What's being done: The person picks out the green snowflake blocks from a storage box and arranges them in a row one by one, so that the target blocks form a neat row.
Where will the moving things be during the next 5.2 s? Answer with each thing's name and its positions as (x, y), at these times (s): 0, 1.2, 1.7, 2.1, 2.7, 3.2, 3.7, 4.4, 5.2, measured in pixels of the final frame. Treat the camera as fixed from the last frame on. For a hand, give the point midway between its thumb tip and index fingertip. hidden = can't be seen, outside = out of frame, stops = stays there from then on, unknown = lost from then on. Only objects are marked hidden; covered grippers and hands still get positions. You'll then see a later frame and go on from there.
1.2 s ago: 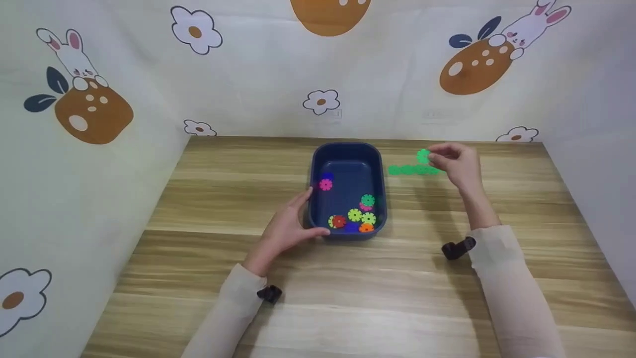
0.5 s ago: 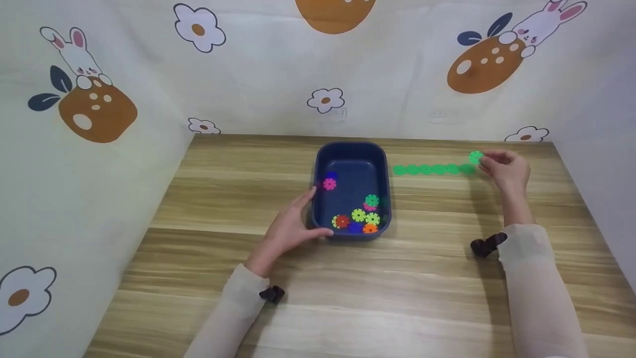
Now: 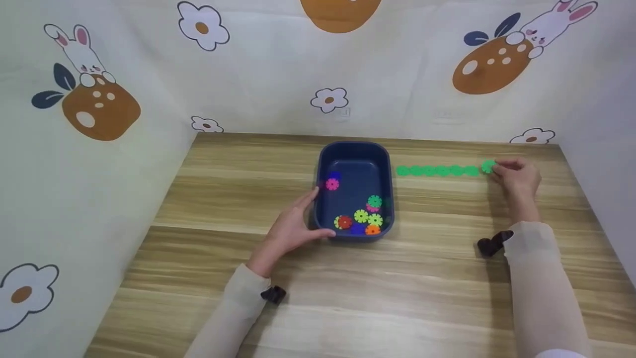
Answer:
green snowflake block: (375, 201) (375, 201) (375, 201) (375, 201) (375, 201) (375, 201) (360, 210) (349, 222) (350, 197)
right hand: (487, 167) (485, 164) (462, 155) (428, 158) (381, 171) (346, 185) (341, 200) (344, 221) (347, 193)

